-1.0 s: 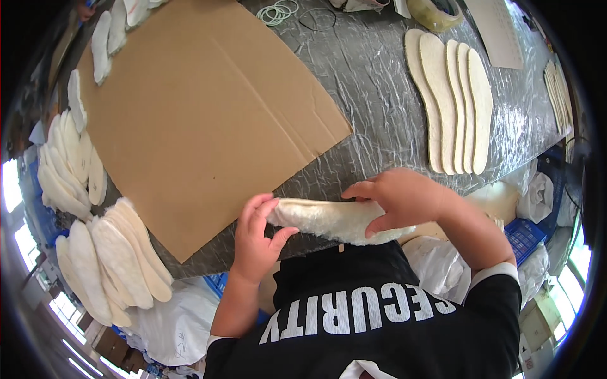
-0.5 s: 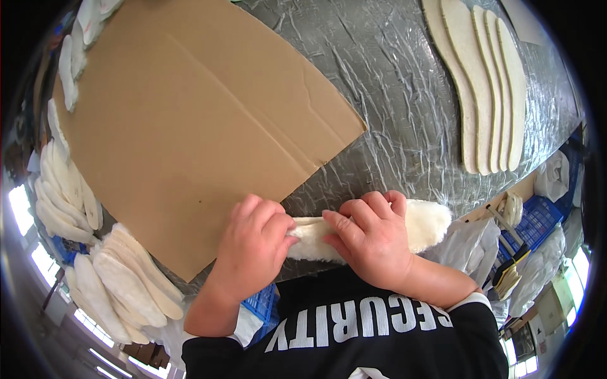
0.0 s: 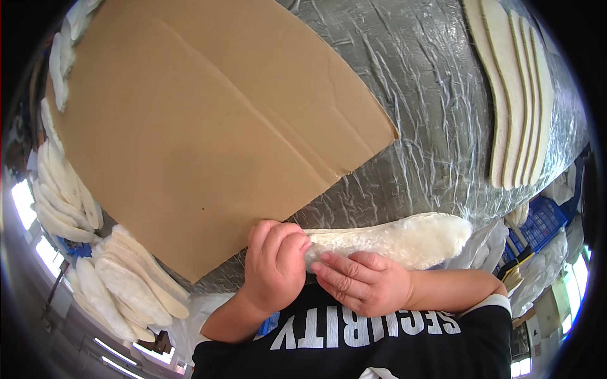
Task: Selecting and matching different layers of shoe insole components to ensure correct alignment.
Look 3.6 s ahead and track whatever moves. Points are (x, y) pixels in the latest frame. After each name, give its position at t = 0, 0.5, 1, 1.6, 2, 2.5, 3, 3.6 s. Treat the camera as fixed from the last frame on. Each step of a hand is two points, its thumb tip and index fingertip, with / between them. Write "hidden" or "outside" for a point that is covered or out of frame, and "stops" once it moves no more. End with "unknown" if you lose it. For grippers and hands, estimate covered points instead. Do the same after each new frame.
left hand: (303, 244)/(302, 242) (307, 275)/(308, 268) (303, 268)/(305, 253) (310, 259)/(310, 240) (307, 255)/(308, 245) (309, 258)/(310, 246) (322, 255)/(327, 244) (325, 239)/(331, 236)
right hand: (339, 290)/(325, 275) (339, 284)/(323, 267) (337, 281)/(326, 265) (340, 278)/(334, 261) (340, 268)/(328, 249) (360, 273)/(356, 259) (375, 285)/(368, 275) (372, 280)/(357, 259)

